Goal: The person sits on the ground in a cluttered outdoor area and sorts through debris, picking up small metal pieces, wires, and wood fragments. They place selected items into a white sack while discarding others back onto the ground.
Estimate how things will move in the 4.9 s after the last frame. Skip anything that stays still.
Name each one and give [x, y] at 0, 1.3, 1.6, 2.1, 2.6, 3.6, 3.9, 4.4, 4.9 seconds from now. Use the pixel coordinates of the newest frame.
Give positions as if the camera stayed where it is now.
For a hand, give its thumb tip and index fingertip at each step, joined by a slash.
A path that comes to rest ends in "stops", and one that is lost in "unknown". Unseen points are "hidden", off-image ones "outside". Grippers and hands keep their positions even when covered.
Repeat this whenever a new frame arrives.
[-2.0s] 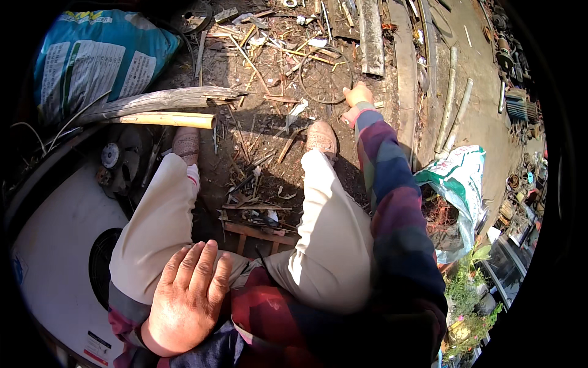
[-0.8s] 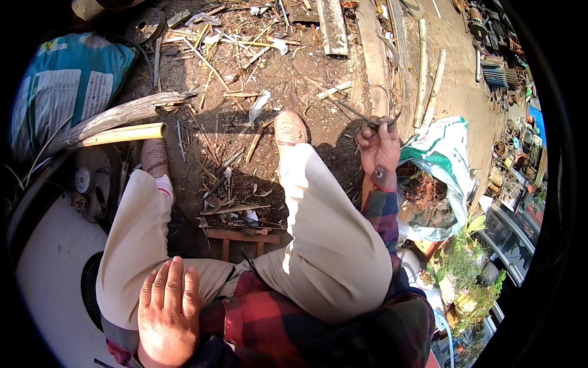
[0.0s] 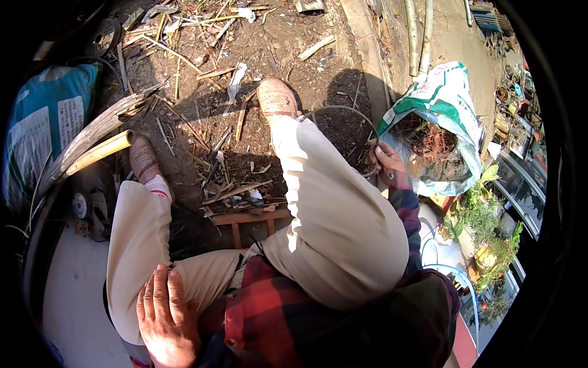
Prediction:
thin dark metal ring: [338, 143] hidden hidden hidden hidden [363, 225] [363, 225] hidden hidden
small copper wire scraps: hidden [332, 68] [331, 50] [364, 43] [356, 39] [382, 194] [417, 165] hidden hidden
left hand: [183, 308]/[174, 273] [186, 306]/[178, 270] [187, 305]/[176, 268] [177, 297]/[163, 258] [173, 288]/[155, 238] [202, 300]/[205, 269] [213, 302]/[223, 275] [212, 293]/[205, 276] [212, 264]/[201, 250]
right hand: [377, 149]/[369, 143] [331, 73]/[333, 72] [329, 53]/[333, 49] [360, 47]/[364, 43] [357, 39]/[353, 40] [389, 195]/[384, 193] [417, 166]/[411, 163] [413, 153]/[415, 156] [418, 159]/[415, 160]

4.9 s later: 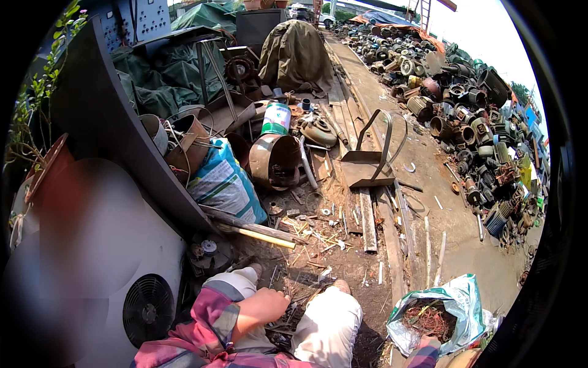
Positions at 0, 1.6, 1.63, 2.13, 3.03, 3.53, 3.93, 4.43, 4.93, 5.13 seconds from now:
bunch of thin copper wire strands: hidden [320, 214] [317, 215] [303, 197] [292, 196] [281, 211] [265, 195] [265, 198] stops
left hand: [282, 311]/[284, 301] [267, 268]/[265, 259] [267, 267]/[265, 258] [261, 257]/[259, 249] [260, 255]/[255, 248] [258, 257]/[253, 249] [256, 257]/[252, 250] [250, 254]/[246, 247] stops
right hand: [422, 336]/[420, 339] [320, 216]/[320, 215] [318, 216]/[318, 215] [299, 200]/[302, 198] [291, 202]/[291, 200] [285, 212]/[285, 211] [267, 197]/[266, 194] [258, 197]/[259, 197] [257, 201]/[259, 202] [266, 204]/[268, 205]

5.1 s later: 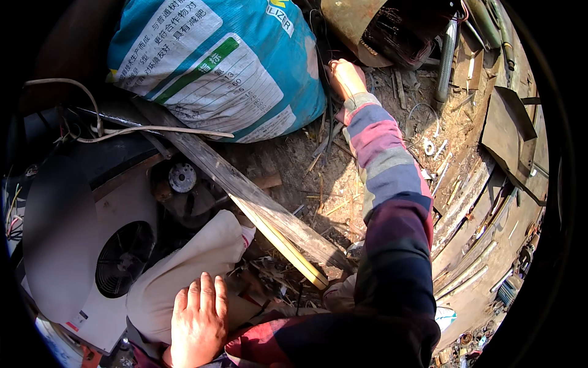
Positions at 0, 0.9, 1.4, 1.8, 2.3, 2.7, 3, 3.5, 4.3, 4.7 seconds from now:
bunch of thin copper wire strands: [329, 64] [433, 334] outside outside outside outside outside outside outside outside
left hand: [220, 309]/[217, 281] [228, 358]/[242, 350] outside outside outside outside outside outside outside outside
right hand: [329, 69]/[333, 71] [433, 335]/[428, 330] outside outside outside outside outside outside outside outside

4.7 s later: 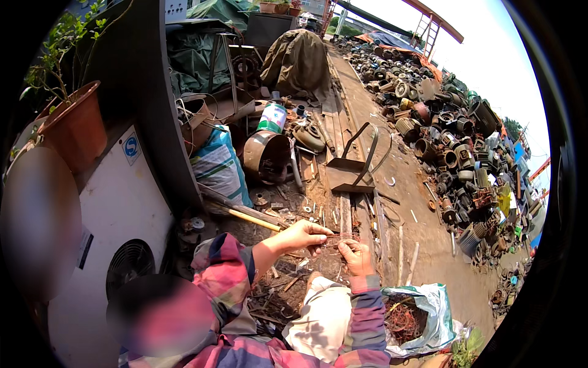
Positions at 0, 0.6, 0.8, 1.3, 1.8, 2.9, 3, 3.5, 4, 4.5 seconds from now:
bunch of thin copper wire strands: [334, 240] [340, 241] [382, 255] [402, 328] hidden hidden hidden hidden hidden hidden
left hand: [327, 238]/[334, 235] [328, 237]/[337, 232] [324, 228]/[328, 220] [298, 224]/[303, 218] [287, 230]/[291, 224] [259, 278]/[268, 271] [259, 274]/[268, 261] [294, 256]/[298, 250] [279, 292]/[286, 291] [197, 166]/[214, 156]
right hand: [341, 243]/[337, 243] [350, 241]/[345, 243] [391, 259]/[385, 258] [404, 327]/[398, 327] [385, 339]/[394, 340] [337, 317]/[333, 307] [344, 311]/[342, 297] [348, 271]/[348, 263] [310, 282]/[310, 277] [463, 237]/[463, 233]

